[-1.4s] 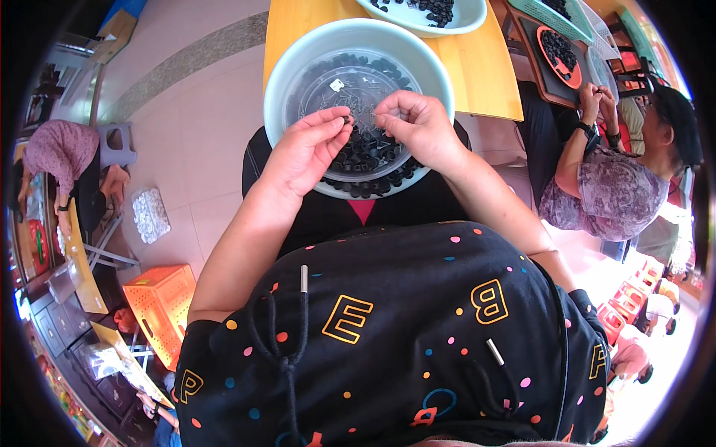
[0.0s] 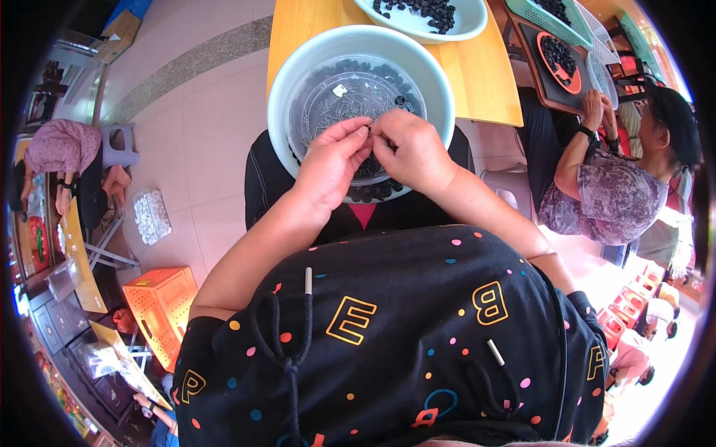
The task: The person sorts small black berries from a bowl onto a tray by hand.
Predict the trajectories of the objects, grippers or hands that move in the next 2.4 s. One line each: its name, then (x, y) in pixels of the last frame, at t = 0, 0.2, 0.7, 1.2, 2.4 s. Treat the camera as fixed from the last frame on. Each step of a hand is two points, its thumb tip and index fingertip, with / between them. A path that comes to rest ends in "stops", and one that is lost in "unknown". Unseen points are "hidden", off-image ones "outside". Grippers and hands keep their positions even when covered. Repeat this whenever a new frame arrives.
right hand: (384, 132)/(383, 130) (386, 134)/(385, 132) (380, 130)/(375, 124) (390, 120)/(384, 102) (386, 127)/(384, 118)

